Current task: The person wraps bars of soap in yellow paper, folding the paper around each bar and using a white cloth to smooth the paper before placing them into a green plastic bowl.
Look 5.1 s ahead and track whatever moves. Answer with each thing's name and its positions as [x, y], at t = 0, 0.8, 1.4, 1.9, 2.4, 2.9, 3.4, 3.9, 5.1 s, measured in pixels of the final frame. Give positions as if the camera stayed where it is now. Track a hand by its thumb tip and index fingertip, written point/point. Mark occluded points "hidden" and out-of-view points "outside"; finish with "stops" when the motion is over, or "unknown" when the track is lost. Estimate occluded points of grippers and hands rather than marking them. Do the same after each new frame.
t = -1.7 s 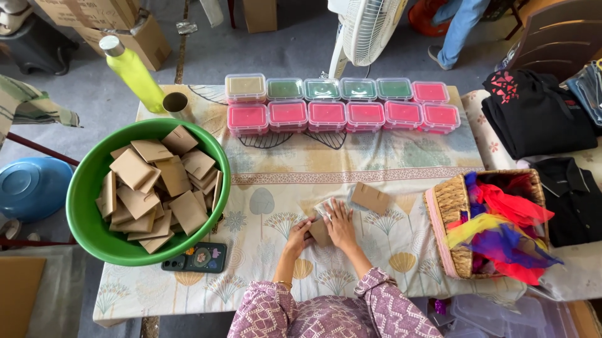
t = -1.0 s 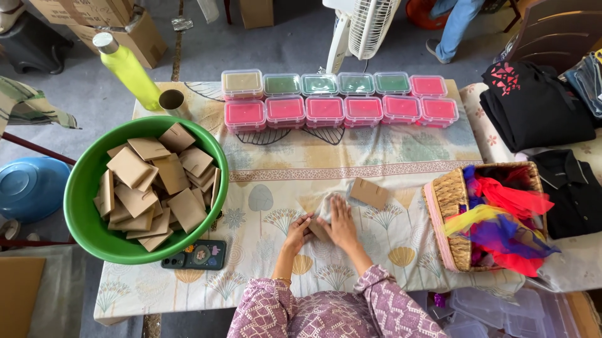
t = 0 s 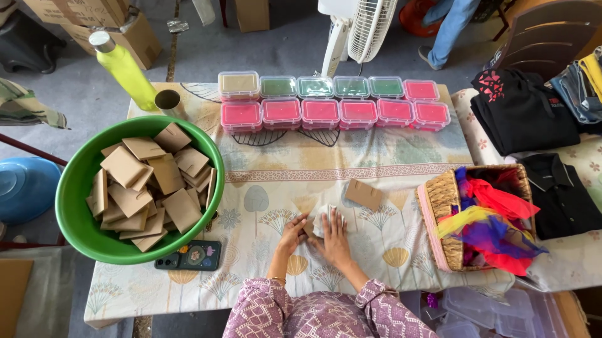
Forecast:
brown slotted rectangular board: [317, 227] [319, 221] [318, 227] [325, 218] [315, 223] [316, 226] [327, 218] [314, 225] [325, 216]
white cloth: [329, 219] [336, 215] [323, 207] [316, 224] [323, 210] [326, 213] [317, 226] [323, 213] [308, 226]
right hand: [308, 238]/[325, 211] [334, 218]/[332, 205] [328, 216]/[322, 199] [298, 244]/[309, 217] [303, 226]/[321, 199] [319, 219]/[326, 203] [302, 245]/[310, 218] [304, 231]/[316, 203] [297, 241]/[306, 216]

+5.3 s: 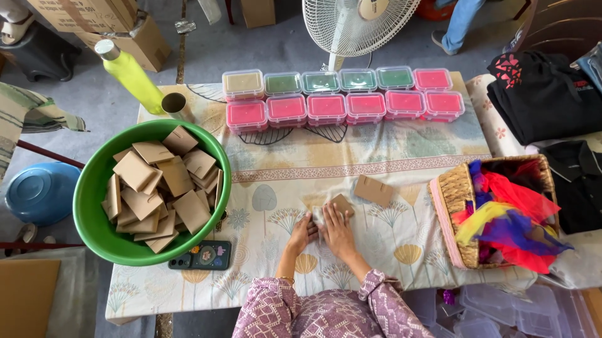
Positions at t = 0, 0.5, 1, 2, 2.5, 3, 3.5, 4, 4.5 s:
white cloth: [327, 214] [334, 202] [325, 213] [345, 203] [320, 223] [337, 199] [339, 197] [326, 219] [351, 208]
right hand: [319, 225]/[321, 204] [340, 207]/[332, 195] [312, 227]/[323, 202] [337, 204]/[341, 203] [308, 241]/[315, 213] [328, 211]/[330, 194] [335, 206]/[336, 192] [314, 228]/[323, 203] [348, 206]/[346, 192]

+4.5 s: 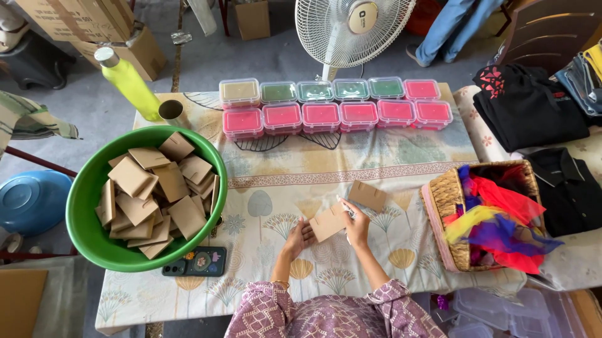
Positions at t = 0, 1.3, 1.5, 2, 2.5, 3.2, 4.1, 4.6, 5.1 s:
brown slotted rectangular board: [328, 223] [335, 221] [327, 228] [330, 218] [328, 220] [324, 228] [324, 226] [325, 224] [318, 232]
white cloth: [348, 214] [325, 228] [334, 216] [333, 223] [350, 216] [332, 209] [325, 215] [342, 209] [327, 226]
left hand: [300, 217]/[312, 221] [312, 226]/[316, 220] [310, 225]/[316, 221] [307, 221]/[315, 220] [301, 218]/[311, 223] [310, 225]/[315, 226] [304, 220]/[313, 224] [303, 220]/[313, 221] [306, 223]/[315, 223]
right hand: [345, 212]/[343, 198] [314, 240]/[323, 212] [321, 222]/[343, 201] [330, 233]/[332, 211] [340, 215]/[342, 213] [328, 216]/[331, 199] [314, 235]/[325, 207] [340, 214]/[340, 201] [332, 229]/[330, 214]

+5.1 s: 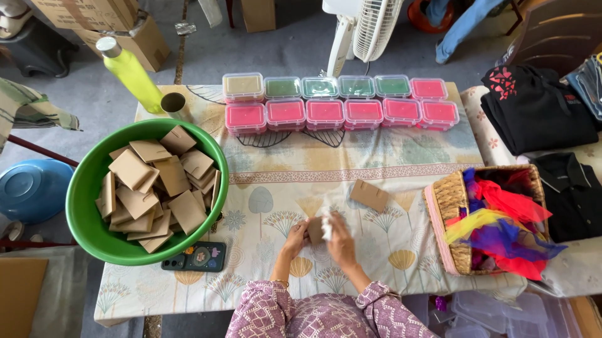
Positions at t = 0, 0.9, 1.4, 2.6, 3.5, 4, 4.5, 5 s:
brown slotted rectangular board: [318, 229] [316, 227] [338, 217] [327, 225] [339, 217] stops
white cloth: [327, 223] [322, 224] [351, 229] [337, 206] [394, 218] stops
left hand: [307, 220]/[315, 219] [302, 216]/[315, 221] [301, 216]/[312, 216] [311, 228]/[314, 221] outside outside outside outside
right hand: [332, 227]/[331, 211] [311, 243]/[328, 208] [337, 217]/[343, 218] [340, 214]/[335, 195] [366, 204]/[376, 185] [380, 188]/[376, 183] [353, 210]/[365, 191] [382, 197]/[367, 199]

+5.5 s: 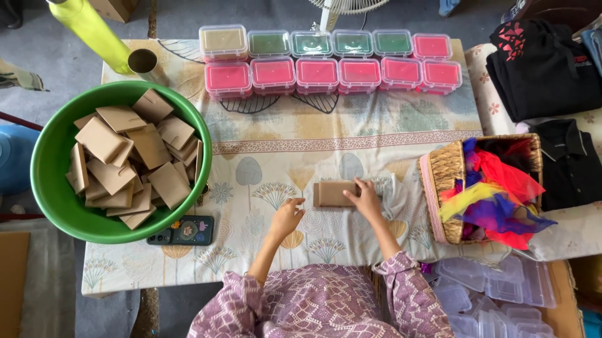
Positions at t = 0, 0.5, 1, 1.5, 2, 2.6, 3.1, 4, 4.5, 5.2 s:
brown slotted rectangular board: [338, 193] [319, 184] stops
yellow net fabric: [468, 199] [468, 199] [468, 199] [468, 199] [468, 199] [452, 195] [425, 213] [332, 220] [323, 226] [333, 221]
blue net fabric: [496, 215] [496, 215] [496, 215] [496, 215] [496, 215] [490, 209] [454, 279] [407, 272] [401, 269] [434, 260]
left hand: [304, 210]/[304, 200] [308, 196]/[302, 184] [303, 193]/[297, 179] [305, 201]/[295, 179] [302, 196]/[296, 180] [318, 188]/[317, 180] [364, 199]/[367, 193] [283, 198]/[289, 196] [278, 220]/[274, 210] [279, 204]/[279, 205]
right hand: [343, 192]/[354, 179] [333, 192]/[338, 173] [330, 191]/[335, 179] [331, 191]/[334, 179] [339, 188]/[345, 173] [414, 196]/[425, 191] [398, 225]/[429, 221] [376, 272]/[386, 272] [389, 270]/[393, 275] [441, 261]/[445, 263]

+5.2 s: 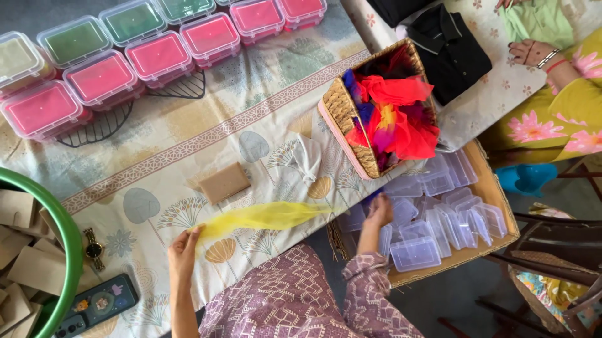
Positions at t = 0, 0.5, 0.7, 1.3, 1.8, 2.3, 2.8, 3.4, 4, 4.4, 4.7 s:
yellow net fabric: [263, 216] [266, 212] [267, 214] [271, 212] [275, 214] [267, 224] [243, 194] [238, 199] [238, 209] stops
blue net fabric: [373, 200] [383, 152] [377, 143] [386, 162] stops
left hand: [197, 230]/[200, 228] [204, 224]/[208, 220] [213, 224]/[216, 221] [213, 222]/[217, 218] [217, 225]/[220, 220] [236, 220]/[235, 214] [202, 219]/[201, 212] [205, 224]/[194, 206] [203, 220]/[225, 199] [197, 222]/[196, 206] [222, 220]/[212, 203]
right hand: [380, 195]/[384, 194] [375, 150]/[375, 141] [372, 136]/[374, 137] [379, 161]/[386, 161] [364, 152]/[378, 149] [239, 235]/[228, 205] [240, 191]/[240, 193] [236, 188]/[242, 189] [230, 234]/[228, 223] [253, 204]/[245, 199] [224, 226]/[220, 211]

